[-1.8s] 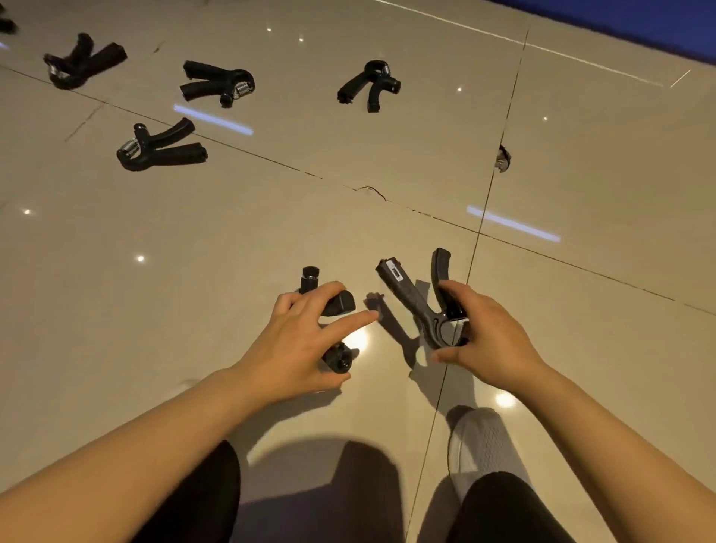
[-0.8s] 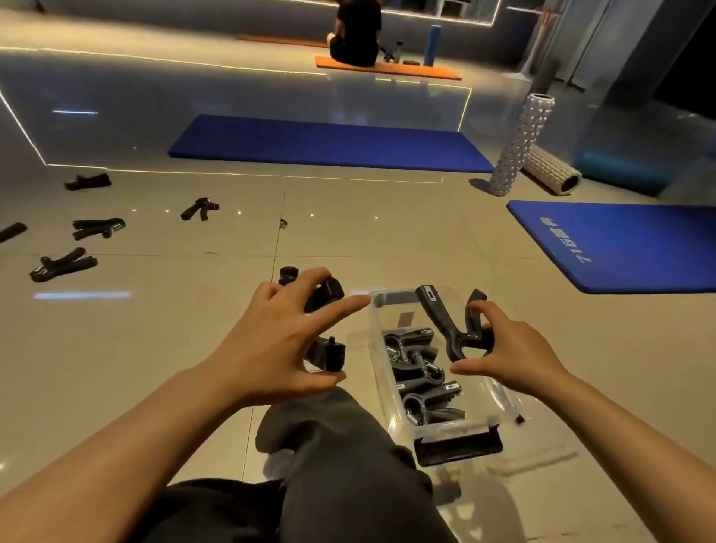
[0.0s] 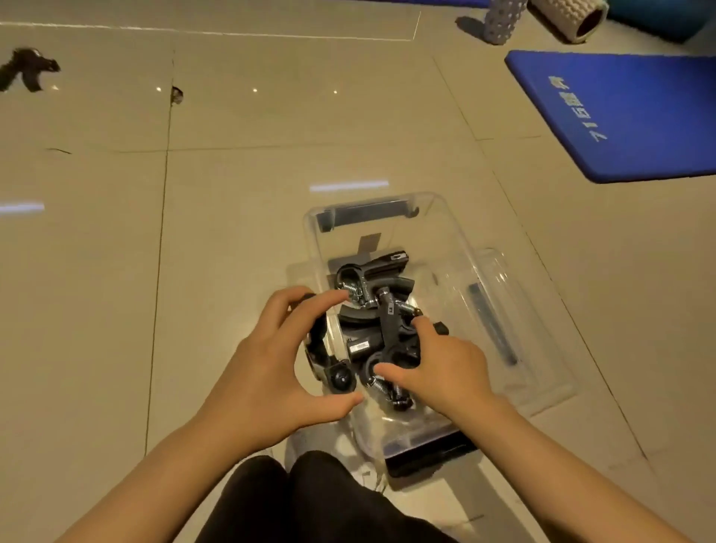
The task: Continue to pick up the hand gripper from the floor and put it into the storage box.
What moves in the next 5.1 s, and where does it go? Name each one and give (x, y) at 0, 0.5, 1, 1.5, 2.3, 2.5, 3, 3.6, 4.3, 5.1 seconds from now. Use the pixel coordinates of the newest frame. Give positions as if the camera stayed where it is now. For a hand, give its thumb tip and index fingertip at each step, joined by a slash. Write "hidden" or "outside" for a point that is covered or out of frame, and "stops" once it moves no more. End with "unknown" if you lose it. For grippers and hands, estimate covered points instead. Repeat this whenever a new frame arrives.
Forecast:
black hand gripper: (324, 345) (304, 341) (296, 345) (294, 342) (293, 342) (294, 343) (293, 341) (296, 342) (293, 344) (300, 318)
left hand: (362, 406)/(355, 294) (384, 367)/(354, 283) (384, 374)/(356, 290) (383, 377)/(356, 295) (385, 379)/(357, 295) (383, 377)/(356, 296) (383, 374)/(357, 292) (385, 375)/(360, 293) (380, 377)/(358, 295) (342, 349)/(301, 259)
right hand: (374, 364)/(410, 320) (417, 359)/(396, 310) (429, 376)/(397, 329) (387, 292)/(385, 250) (403, 296)/(381, 254) (412, 292)/(381, 254) (413, 310)/(393, 268) (407, 297)/(384, 263) (407, 289)/(406, 279) (396, 334)/(391, 310)

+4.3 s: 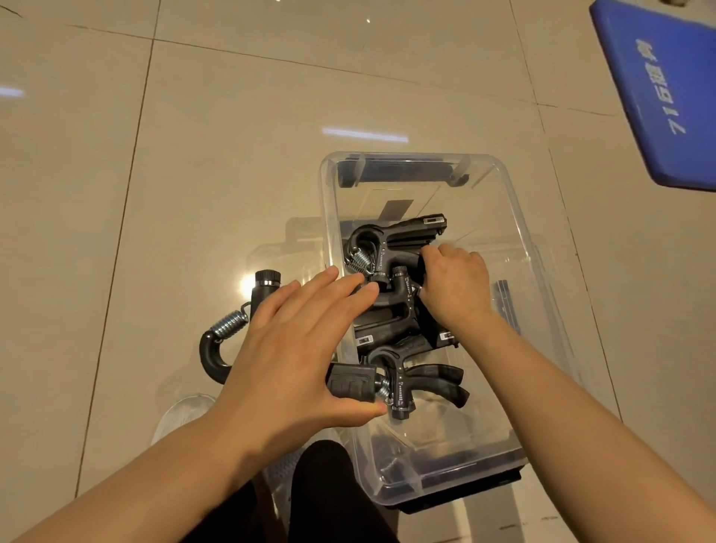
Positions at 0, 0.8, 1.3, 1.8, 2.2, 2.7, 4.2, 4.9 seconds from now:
black hand gripper: (282, 341) (297, 329) (291, 161) (421, 298) (406, 321) (391, 246) stops
left hand: (396, 409)/(381, 285) (358, 388)/(314, 231) (381, 255)/(316, 124) (386, 371)/(365, 259) (395, 408)/(371, 275) stops
right hand: (431, 276)/(431, 262) (414, 336)/(413, 303) (333, 198)/(361, 168) (465, 300)/(462, 244) (419, 332)/(422, 290) (417, 269)/(413, 209) (410, 280)/(404, 244) (411, 343)/(437, 261)

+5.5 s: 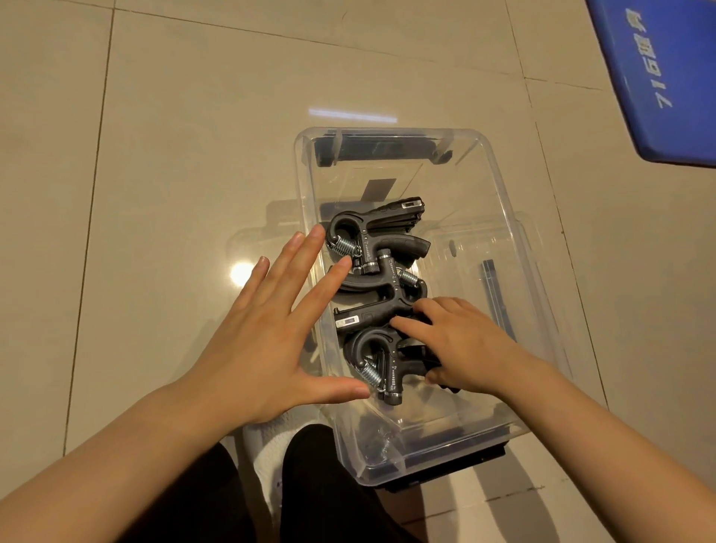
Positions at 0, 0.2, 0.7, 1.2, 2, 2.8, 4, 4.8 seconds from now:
left hand: (372, 392)/(349, 256) (372, 392)/(349, 256) (367, 389)/(348, 260) (285, 340)/(309, 237) unknown
right hand: (419, 369)/(389, 308) (418, 377)/(391, 310) (457, 373)/(445, 351) (438, 374)/(436, 338) unknown

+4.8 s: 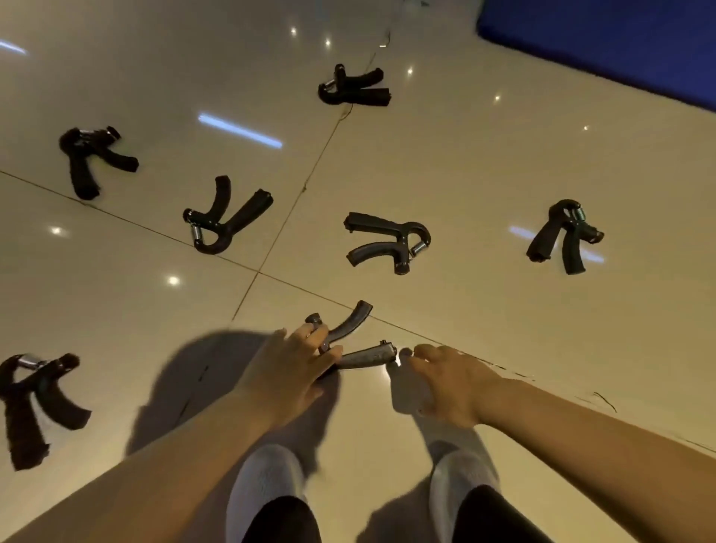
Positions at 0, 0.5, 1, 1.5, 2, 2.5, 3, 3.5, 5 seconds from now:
black hand gripper: (341, 341) (341, 345) (342, 348) (314, 356) (311, 359) (302, 365) (296, 374) (372, 512) hidden
black hand gripper: (389, 241) (389, 241) (392, 244) (418, 278) (417, 279) (446, 326) (450, 342) (495, 429) hidden
left hand: (310, 404)/(326, 355) (331, 381)/(331, 342) (339, 388)/(360, 342) (351, 391)/(352, 333) (375, 392)/(360, 329) (352, 416)/(357, 348) (334, 441)/(353, 377) outside unknown
right hand: (414, 403)/(397, 355) (388, 355)/(380, 325) (403, 275)/(393, 238) (434, 322)/(430, 292) (367, 301)/(365, 253) (419, 384)/(395, 322) (424, 389)/(394, 341) (498, 477)/(464, 423) unknown

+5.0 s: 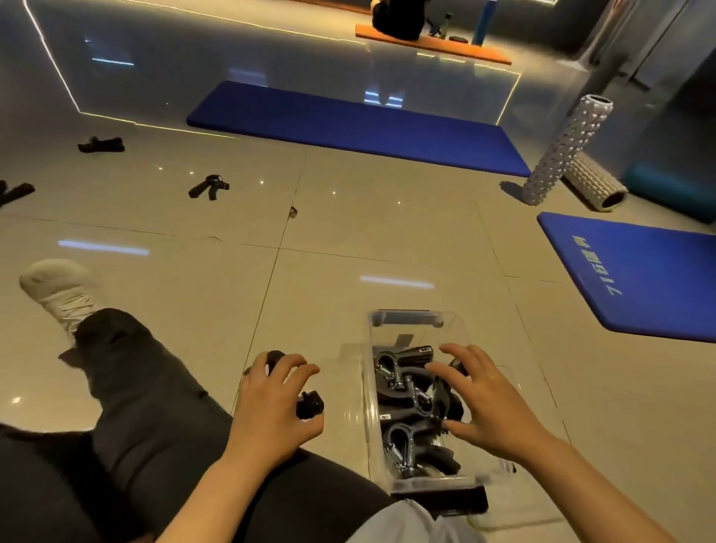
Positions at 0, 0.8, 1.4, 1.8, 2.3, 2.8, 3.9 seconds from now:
black hand gripper: (293, 386) (388, 340) (389, 379) (371, 368) (377, 370) (375, 366) (373, 363)
black hand gripper: (447, 392) (456, 387) (466, 401) (439, 407) (435, 418) (418, 418) (408, 418)
left hand: (317, 417)/(316, 375) (420, 371)/(408, 325) (393, 419)/(399, 356) (363, 413)/(355, 345) (372, 417)/(353, 355) (372, 413)/(354, 352) (371, 409)/(354, 351)
right hand: (440, 430)/(425, 367) (448, 415)/(442, 359) (457, 426)/(455, 373) (435, 423)/(439, 371) (436, 439)/(446, 388) (399, 451)/(428, 398) (418, 462)/(399, 414)

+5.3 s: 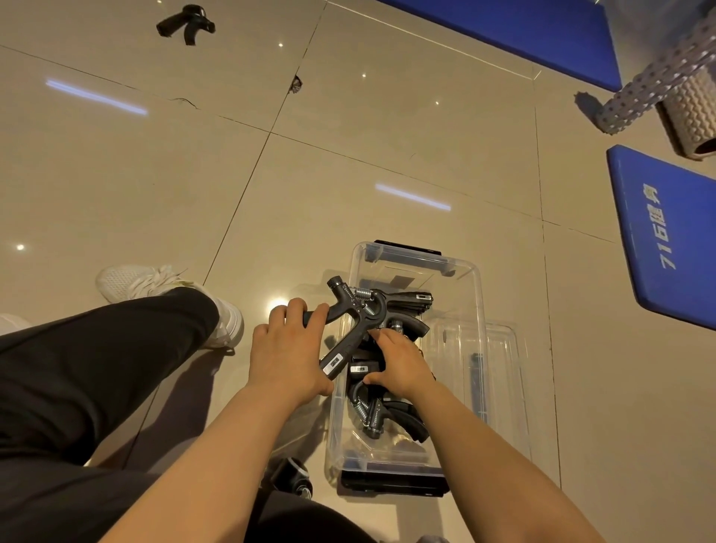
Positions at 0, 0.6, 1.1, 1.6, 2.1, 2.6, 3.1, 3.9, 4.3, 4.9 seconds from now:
black hand gripper: (351, 319) (352, 313) (352, 309) (386, 314) (397, 305) (395, 305) (394, 304) (404, 307) stops
left hand: (337, 374)/(328, 296) (361, 378)/(326, 315) (357, 326)/(350, 319) (359, 382)/(344, 303) (359, 416)/(367, 317) (359, 415)/(368, 317) (355, 418)/(369, 319) (363, 424)/(355, 316) (356, 411)/(363, 314) (318, 353)/(351, 306)
right hand: (362, 377)/(369, 330) (348, 334)/(366, 314) (351, 323)/(363, 310) (374, 341)/(402, 309) (418, 337)/(410, 298) (418, 331)/(413, 293) (426, 336)/(408, 290) (427, 431)/(425, 414) (433, 432)/(433, 415) (413, 417)/(419, 384)

